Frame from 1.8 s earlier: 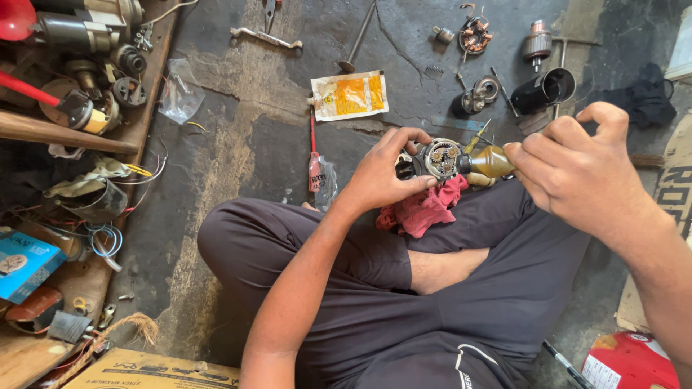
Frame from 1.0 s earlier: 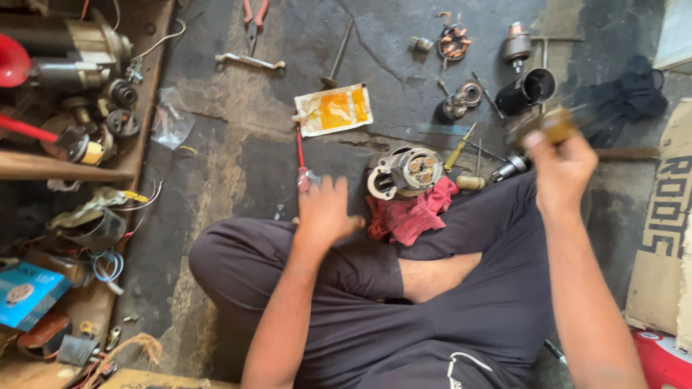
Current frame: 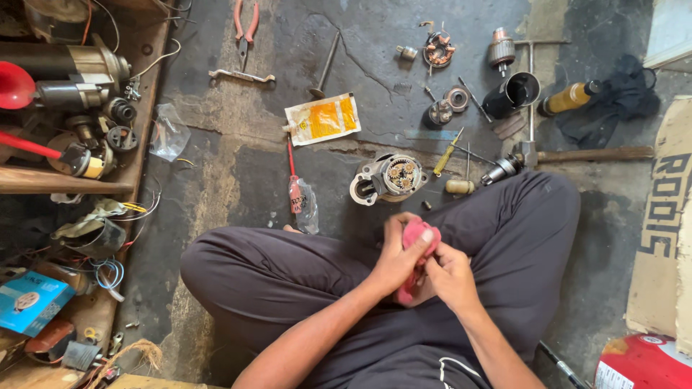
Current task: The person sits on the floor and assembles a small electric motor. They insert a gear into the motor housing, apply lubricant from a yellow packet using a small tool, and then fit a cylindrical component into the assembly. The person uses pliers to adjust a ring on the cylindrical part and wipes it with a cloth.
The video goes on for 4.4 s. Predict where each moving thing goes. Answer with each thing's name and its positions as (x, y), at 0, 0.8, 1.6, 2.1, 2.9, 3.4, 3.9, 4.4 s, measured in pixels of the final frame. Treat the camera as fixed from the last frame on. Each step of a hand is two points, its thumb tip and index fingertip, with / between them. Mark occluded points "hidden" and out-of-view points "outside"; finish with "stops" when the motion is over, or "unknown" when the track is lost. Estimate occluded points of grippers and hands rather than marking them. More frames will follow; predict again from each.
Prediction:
pink cloth rag: (416, 254) (408, 245) (377, 228) stops
round metal cover plate: (457, 98) (455, 99) (445, 185) (391, 181) (386, 176) (390, 183) (412, 176) (396, 180)
left hand: (422, 230)/(415, 217) (439, 250)/(427, 243) (356, 218)/(348, 202) (365, 196)/(361, 166) (378, 187)/(375, 181) (388, 199)/(392, 187) (379, 197)/(368, 168) (390, 199)/(378, 168)
right hand: (422, 253)/(414, 252) (465, 116)/(451, 84) (441, 204)/(447, 164) (396, 203)/(393, 154) (387, 208)/(405, 155) (406, 206)/(394, 173) (419, 198)/(424, 174) (414, 206)/(407, 182)

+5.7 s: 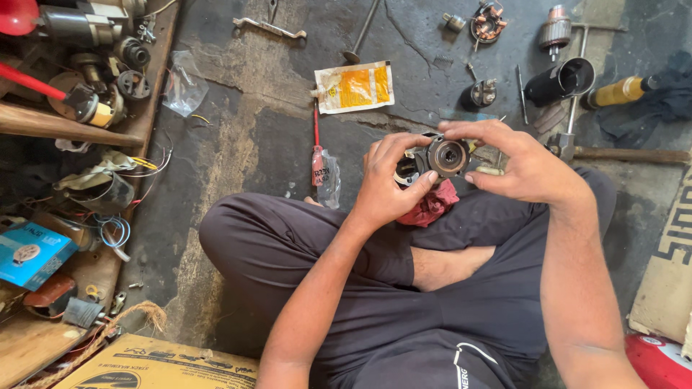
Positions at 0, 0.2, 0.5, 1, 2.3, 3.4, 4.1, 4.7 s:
pink cloth rag: (430, 205) (430, 205) (430, 205) (430, 205) (430, 205) (430, 205) (568, 223) (519, 213)
round metal cover plate: (448, 156) (449, 154) (447, 154) (449, 155) (495, 166) (444, 214) (493, 205) (498, 195)
left hand: (433, 177)/(426, 143) (433, 175)/(426, 141) (427, 175)/(417, 134) (417, 177)/(415, 130) (424, 182)/(416, 138) (450, 235)/(452, 187) (472, 188)/(502, 177) (485, 186)/(515, 169)
right hand: (472, 181)/(449, 135) (468, 177)/(448, 131) (596, 130)/(542, 153) (453, 165)/(465, 128) (494, 184)/(491, 143) (452, 217)/(454, 205) (557, 216)/(580, 206) (508, 236)/(505, 227)

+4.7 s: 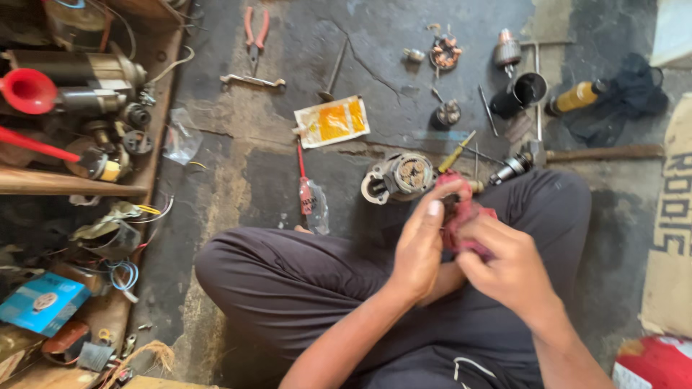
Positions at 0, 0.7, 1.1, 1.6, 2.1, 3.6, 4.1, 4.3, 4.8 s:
pink cloth rag: (463, 216) (432, 201) (433, 200) (454, 205) stops
round metal cover plate: (449, 203) hidden hidden (417, 225) (422, 198) (413, 206) (417, 209) (417, 212) (427, 220)
red-handled pliers: (255, 41) (255, 41) (259, 27) (365, 135) (482, 253) (448, 247) (450, 246) (447, 250) (450, 260)
left hand: (434, 196)/(463, 178) (253, 45)/(226, 40) (268, 60)/(261, 68) (399, 237)/(393, 236) (415, 194)/(430, 183) (425, 206)/(431, 189) (430, 212)/(435, 195) (443, 225)/(436, 205) (455, 231)/(441, 215)
right hand: (469, 241)/(463, 232) (436, 231)/(435, 222) (442, 231)/(441, 222) (496, 247)/(536, 193) (484, 274)/(477, 275) (464, 293)/(462, 283) (466, 292)/(462, 280) (447, 287)/(442, 264) (422, 283)/(432, 285)

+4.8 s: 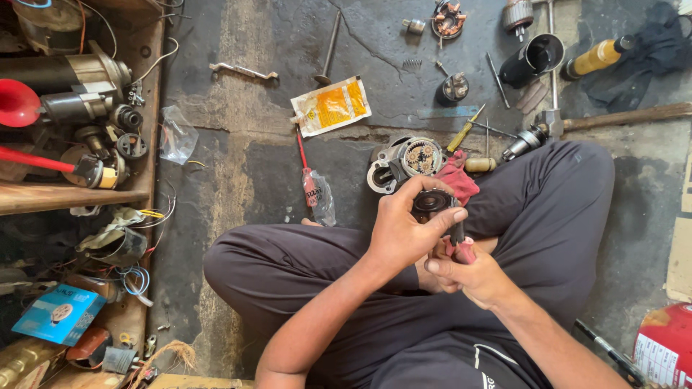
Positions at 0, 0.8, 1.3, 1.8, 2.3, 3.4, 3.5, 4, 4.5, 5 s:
round metal cover plate: (432, 202) (431, 204) (432, 203) (416, 184) (422, 180) (428, 197) (427, 198) (429, 200) (426, 199) (418, 186)
red-handled pliers: (460, 243) (459, 241) (458, 236) (492, 220) (461, 234) (457, 231) (456, 232) (456, 232) (457, 229) (472, 239)
left hand: (463, 212)/(447, 195) (458, 208)/(442, 195) (456, 204)/(442, 191) (412, 175)/(418, 164) (423, 185)/(419, 161) (458, 209)/(444, 193) (458, 207)/(445, 193) (456, 204)/(439, 196) (453, 202)/(440, 193) (421, 183)/(412, 167)
right hand: (432, 265)/(443, 265) (428, 258)/(431, 259) (427, 249)/(427, 251) (477, 233)/(463, 220) (468, 264)/(430, 242) (452, 271)/(451, 256) (453, 269)/(451, 256) (447, 259)/(443, 252) (445, 257)/(444, 253) (477, 278)/(437, 254)

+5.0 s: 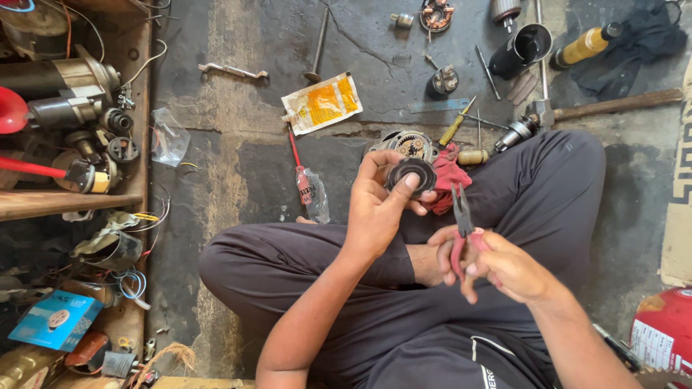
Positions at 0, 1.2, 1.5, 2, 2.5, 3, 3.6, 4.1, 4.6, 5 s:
round metal cover plate: (411, 178) (425, 190) (424, 191) (406, 177) (406, 175) (428, 196) (412, 156) stops
red-handled pliers: (466, 231) (453, 226) (452, 225) (470, 229) (468, 150) (435, 158) stops
left hand: (414, 176)/(405, 160) (451, 202)/(435, 192) (450, 197)/(433, 191) (408, 170)/(413, 167) (393, 179)/(387, 172) (410, 194)/(411, 179) (384, 155)/(384, 141) (389, 158)/(384, 142) (389, 157)/(382, 142) (387, 152)/(384, 141)
right hand: (471, 269)/(431, 246) (450, 264)/(446, 249) (447, 257)/(448, 250) (486, 270)/(451, 246) (476, 160)/(486, 138) (432, 227)/(422, 165) (405, 178)/(417, 134) (400, 179)/(412, 132) (402, 176)/(418, 128) (403, 172)/(415, 125)

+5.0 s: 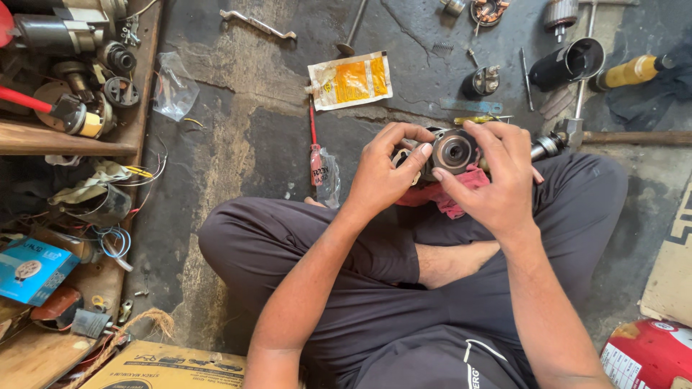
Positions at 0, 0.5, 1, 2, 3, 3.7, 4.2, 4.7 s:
left hand: (429, 149)/(427, 136) (441, 142)/(431, 145) (430, 140)/(422, 134) (430, 153)/(421, 138) (443, 158)/(425, 138) (448, 162)/(439, 128) (448, 167)/(437, 132) (454, 170)/(445, 129)
right hand: (441, 172)/(469, 126) (460, 174)/(486, 122) (472, 174)/(464, 128) (474, 171)/(449, 125) (473, 173)/(458, 121) (474, 129)/(470, 117) (615, 91)/(574, 111) (486, 133)/(475, 124)

